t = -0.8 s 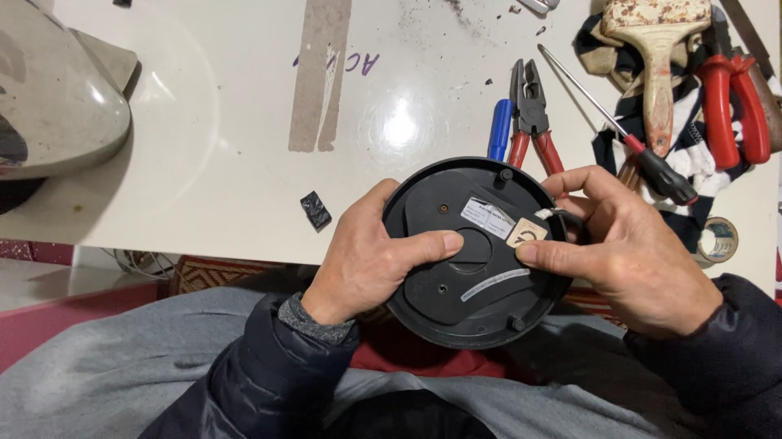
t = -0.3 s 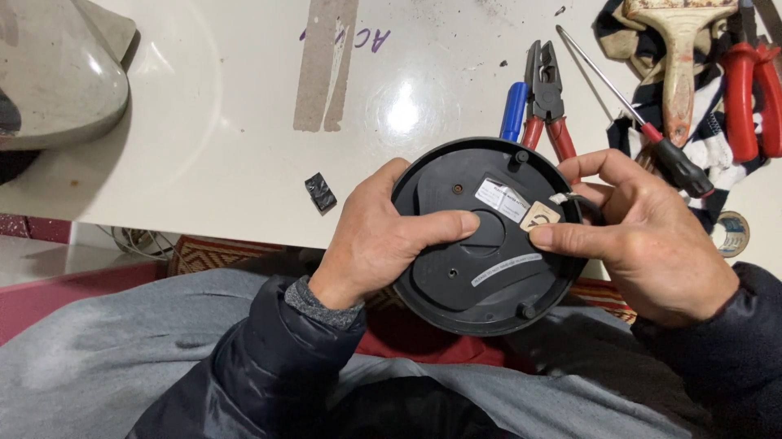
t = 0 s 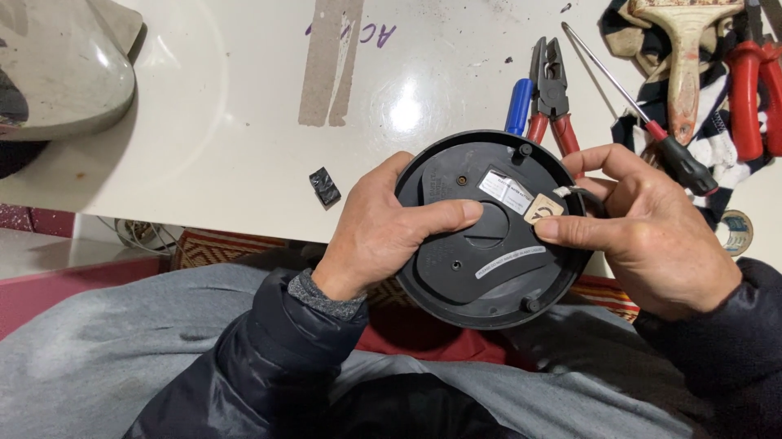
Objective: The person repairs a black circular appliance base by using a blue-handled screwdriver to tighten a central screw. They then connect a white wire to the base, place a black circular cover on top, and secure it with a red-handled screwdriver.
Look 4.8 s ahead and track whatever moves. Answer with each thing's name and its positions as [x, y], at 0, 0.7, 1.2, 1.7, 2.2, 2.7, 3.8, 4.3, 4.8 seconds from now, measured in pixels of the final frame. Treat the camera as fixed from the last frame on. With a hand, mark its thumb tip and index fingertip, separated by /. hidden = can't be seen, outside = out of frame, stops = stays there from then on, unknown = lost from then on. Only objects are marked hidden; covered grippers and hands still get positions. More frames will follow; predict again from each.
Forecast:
black circular appliance base: [491, 229] [488, 232] [489, 234] [486, 242] [485, 236] [471, 261] [461, 259] [462, 250] [460, 249]
left hand: [476, 207]/[458, 180] [469, 206]/[455, 185] [471, 209]/[452, 189] [466, 214]/[452, 194] [482, 229]/[444, 202] [487, 229]/[450, 208] [505, 230]/[455, 156] [502, 221]/[453, 155] [498, 218]/[461, 182]
right hand: [541, 229]/[556, 176] [537, 231]/[550, 181] [535, 231]/[548, 180] [536, 237]/[544, 187] [532, 240]/[546, 187] [518, 250]/[512, 188] [619, 35]/[613, 19] [579, 3]/[572, 2] outside/[588, 8]

